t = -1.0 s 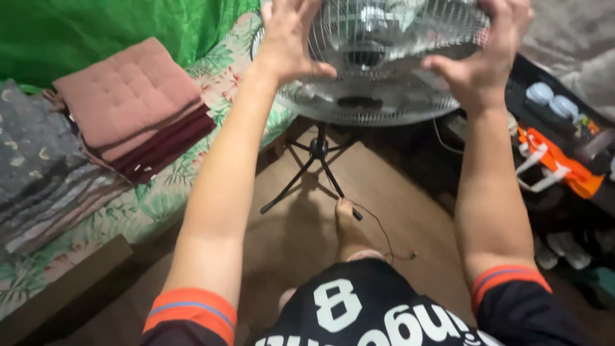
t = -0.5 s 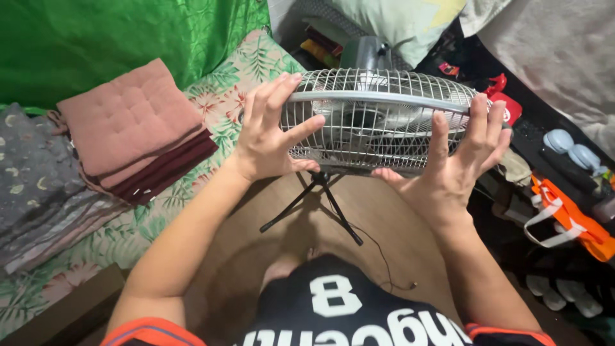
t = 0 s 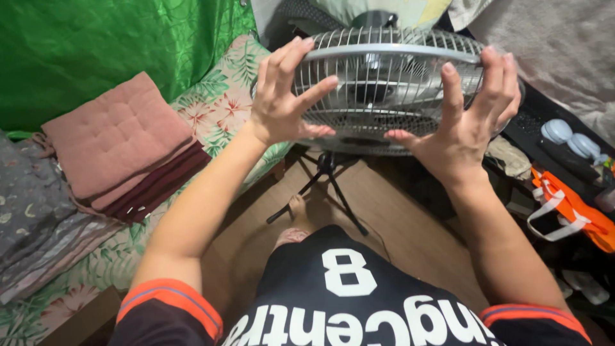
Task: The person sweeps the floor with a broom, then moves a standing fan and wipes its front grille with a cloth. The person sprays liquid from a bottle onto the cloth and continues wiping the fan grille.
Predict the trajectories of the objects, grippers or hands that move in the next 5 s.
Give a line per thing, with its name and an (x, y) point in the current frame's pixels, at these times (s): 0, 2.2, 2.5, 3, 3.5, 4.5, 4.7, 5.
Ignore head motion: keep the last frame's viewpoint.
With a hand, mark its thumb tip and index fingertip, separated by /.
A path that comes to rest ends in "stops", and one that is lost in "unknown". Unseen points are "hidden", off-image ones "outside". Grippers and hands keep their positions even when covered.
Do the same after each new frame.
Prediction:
standing fan with metal grille: (377, 91) (378, 55) (383, 67) (359, 70) (359, 70) (359, 70) (359, 70) (371, 63)
pink spray bottle with red nozzle: (474, 105) (474, 105) (474, 105) (474, 105) (474, 105) (474, 105) (467, 99) (510, 124)
left hand: (339, 130)/(337, 80) (317, 60)/outside (329, 87)/(339, 39) (336, 180)/(340, 149) (390, 313)/(418, 286) (492, 140)/(505, 110) (467, 113)/(491, 86) (460, 110)/(483, 92)
right hand: (390, 135)/(447, 73) (399, 64)/outside (401, 94)/(473, 49) (391, 248)/(416, 224) outside (471, 98)/(521, 71) (463, 87)/(475, 66) (530, 99)/(526, 82)

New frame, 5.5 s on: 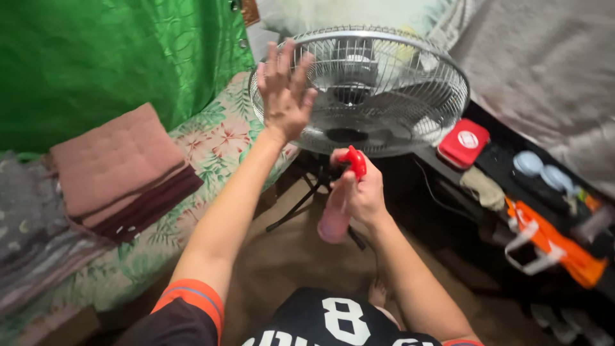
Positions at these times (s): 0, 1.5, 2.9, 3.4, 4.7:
pink spray bottle with red nozzle: (340, 200) (351, 239) (430, 238) (274, 195) (467, 171)
left hand: (314, 90)/(309, 57) (282, 117)/(252, 95) unknown
right hand: (345, 172)/(338, 160) (356, 199)/(358, 194) (445, 173)/(432, 176) (270, 161)/(274, 155) (480, 156)/(497, 147)

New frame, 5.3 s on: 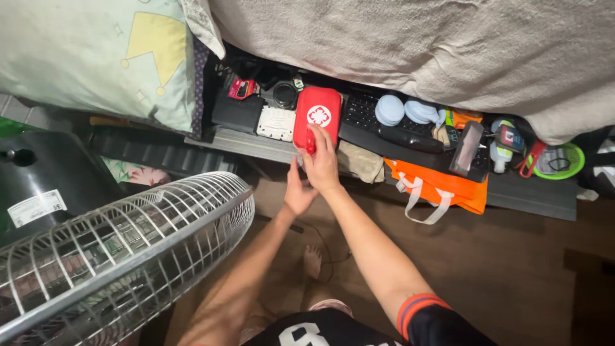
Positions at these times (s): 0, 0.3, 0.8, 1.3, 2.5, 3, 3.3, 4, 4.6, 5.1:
standing fan with metal grille: (111, 255) (111, 255) (111, 255) (111, 255) (30, 285) (26, 294) (41, 276) (130, 207) (108, 216) (43, 249)
pink spray bottle with red nozzle: (307, 154) (315, 154) (326, 144) (332, 136) stops
beige cloth: (360, 161) (360, 161) (367, 185) (171, 299) outside outside outside (91, 303) (75, 320) outside
left hand: (322, 188)/(295, 158) (326, 163)/(306, 144) (325, 178)/(310, 158) outside outside outside outside outside outside outside
right hand: (302, 150)/(314, 125) (332, 168)/(342, 142) (371, 183)/(383, 173) (152, 310)/(154, 299) outside outside outside (81, 311)/(99, 288) (45, 338)/(84, 304) outside

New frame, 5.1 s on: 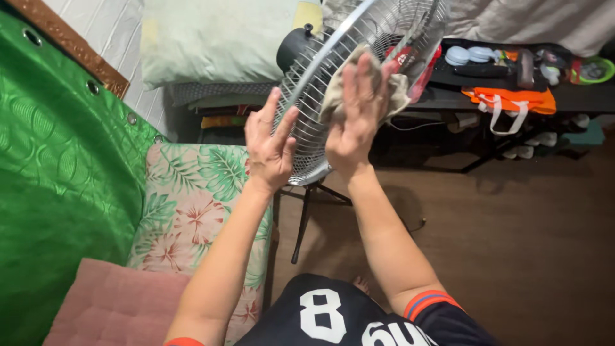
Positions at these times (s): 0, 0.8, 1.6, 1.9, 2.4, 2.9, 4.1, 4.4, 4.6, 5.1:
standing fan with metal grille: (351, 77) (343, 88) (347, 99) (348, 106) (345, 102) (348, 105) (383, 65) (362, 74) (378, 65) (410, 52)
beige cloth: (363, 88) (331, 163) (349, 151) (344, 162) (305, 189) (326, 172) (399, 83) (371, 118) (398, 89) (422, 69)
left hand: (298, 136)/(298, 106) (278, 134)/(267, 100) (295, 145)/(279, 112) (289, 139)/(274, 110) (281, 131)/(268, 106) (286, 138)/(275, 110) (420, 87)/(397, 44) (419, 89)/(404, 50) (419, 92)/(409, 52) (410, 94)/(398, 51)
right hand: (335, 112)/(342, 75) (324, 164)/(343, 145) (351, 145)/(343, 136) (340, 157)/(344, 145) (326, 180)/(332, 163) (333, 169)/(330, 160) (394, 83)/(414, 66) (380, 104)/(370, 104) (406, 81)/(395, 76) (417, 76)/(440, 52)

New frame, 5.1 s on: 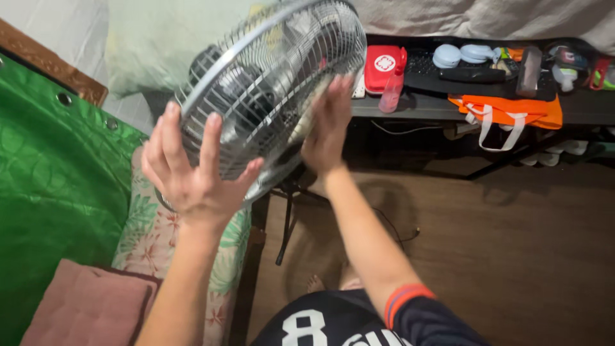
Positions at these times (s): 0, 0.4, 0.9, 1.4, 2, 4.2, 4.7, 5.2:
standing fan with metal grille: (264, 101) (268, 101) (286, 89) (284, 83) (260, 105) (229, 80) stops
beige cloth: (315, 108) (351, 114) (349, 51) (375, 35) (359, 98) (251, 120) (264, 138) (260, 150)
left hand: (260, 153)/(213, 114) (261, 141)/(215, 110) (373, 59)/(362, 6) (339, 79)/(343, 29) (320, 96)/(325, 53) unknown
right hand: (317, 112)/(330, 90) (360, 104)/(359, 99) (348, 71)/(361, 47) (366, 61)/(373, 41) (355, 107)/(358, 94) (246, 152)/(225, 147) (247, 166)/(233, 159) (264, 165)/(242, 159)

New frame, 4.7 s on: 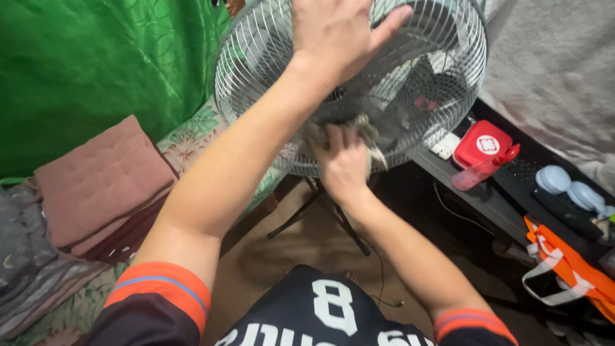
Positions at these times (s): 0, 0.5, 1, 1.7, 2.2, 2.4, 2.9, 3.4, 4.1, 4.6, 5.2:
standing fan with metal grille: (351, 77) (350, 76) (334, 86) (331, 86) (324, 84) (326, 84) (320, 87) (321, 86) (324, 84) stops
beige cloth: (346, 137) (335, 144) (312, 146) (331, 155) (319, 147) (314, 143) (303, 143) (303, 146) (309, 144) (321, 151) (313, 152)
right hand: (317, 149)/(310, 136) (329, 158)/(317, 141) (317, 140)/(316, 130) (328, 154)/(333, 142) (315, 145)/(316, 133) (314, 144)/(316, 133) (303, 144)/(303, 135) (305, 149)/(298, 134) (313, 151)/(313, 135) (322, 151)/(318, 137) (314, 156)/(314, 142)

